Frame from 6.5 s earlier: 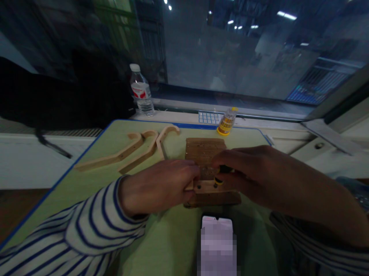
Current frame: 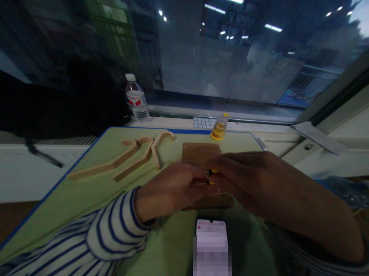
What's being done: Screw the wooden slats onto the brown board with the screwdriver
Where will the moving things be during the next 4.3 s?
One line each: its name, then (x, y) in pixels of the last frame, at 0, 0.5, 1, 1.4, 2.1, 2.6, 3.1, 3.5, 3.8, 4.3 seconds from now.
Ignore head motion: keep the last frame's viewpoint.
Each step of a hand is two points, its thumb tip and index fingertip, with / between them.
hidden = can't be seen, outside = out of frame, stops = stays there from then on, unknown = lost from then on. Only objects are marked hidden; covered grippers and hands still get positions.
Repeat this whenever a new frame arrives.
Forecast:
yellow and black screwdriver: (212, 176) (212, 175) (213, 173) (220, 169) stops
left hand: (220, 188)/(212, 194) (223, 187)/(214, 192) (221, 187)/(220, 191) (223, 183)/(222, 184) (218, 183)/(222, 185) (223, 184)/(222, 182) (221, 185)/(220, 183) (220, 183)/(219, 183) (222, 182)/(223, 179) (222, 183)/(225, 181)
right hand: (223, 184)/(211, 180) (222, 180)/(212, 179) (219, 177)/(211, 173) (220, 173)/(216, 172) (222, 173)/(215, 169) (218, 172)/(213, 168) (224, 178)/(212, 172) (224, 178)/(218, 175) (226, 176)/(215, 173) (228, 176)/(219, 174)

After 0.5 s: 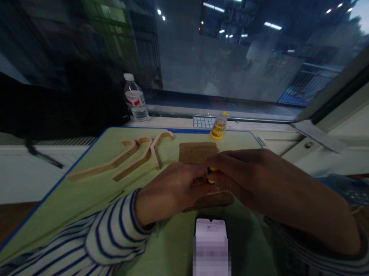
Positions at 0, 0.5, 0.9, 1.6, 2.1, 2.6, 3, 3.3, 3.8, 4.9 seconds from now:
yellow and black screwdriver: (211, 174) (212, 172) (219, 168) (217, 168) stops
left hand: (221, 186)/(213, 191) (220, 186)/(219, 190) (222, 182)/(222, 183) (217, 182)/(221, 184) (222, 183)/(221, 181) (219, 183)/(219, 182) (219, 182)/(218, 182) (221, 181)/(222, 178) (221, 181)/(224, 180) (221, 184)/(220, 179)
right hand: (221, 179)/(211, 178) (217, 176)/(210, 172) (219, 172)/(215, 170) (221, 172)/(214, 168) (217, 171)/(211, 166) (223, 177)/(211, 171) (223, 176)/(217, 174) (224, 175)/(214, 172) (226, 174)/(218, 172) (228, 176)/(220, 174)

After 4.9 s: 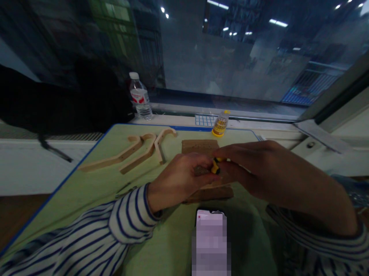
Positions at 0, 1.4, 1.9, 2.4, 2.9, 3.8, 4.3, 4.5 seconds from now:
right hand: (227, 169)/(220, 168) (223, 168)/(212, 160) (225, 171)/(220, 172) (225, 168)/(218, 166) (220, 167)/(216, 164) (228, 168)/(217, 166) (227, 169)/(219, 167) (223, 169)/(213, 165)

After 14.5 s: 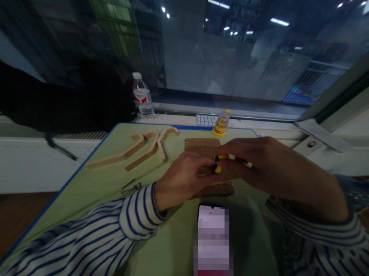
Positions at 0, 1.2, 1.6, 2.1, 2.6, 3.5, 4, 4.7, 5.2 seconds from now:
right hand: (226, 165)/(218, 159) (226, 166)/(217, 165) (224, 166)/(217, 162) (219, 168)/(209, 161) (226, 165)/(208, 156) (223, 170)/(216, 165) (224, 170)/(216, 169) (221, 166)/(214, 162) (227, 168)/(220, 171)

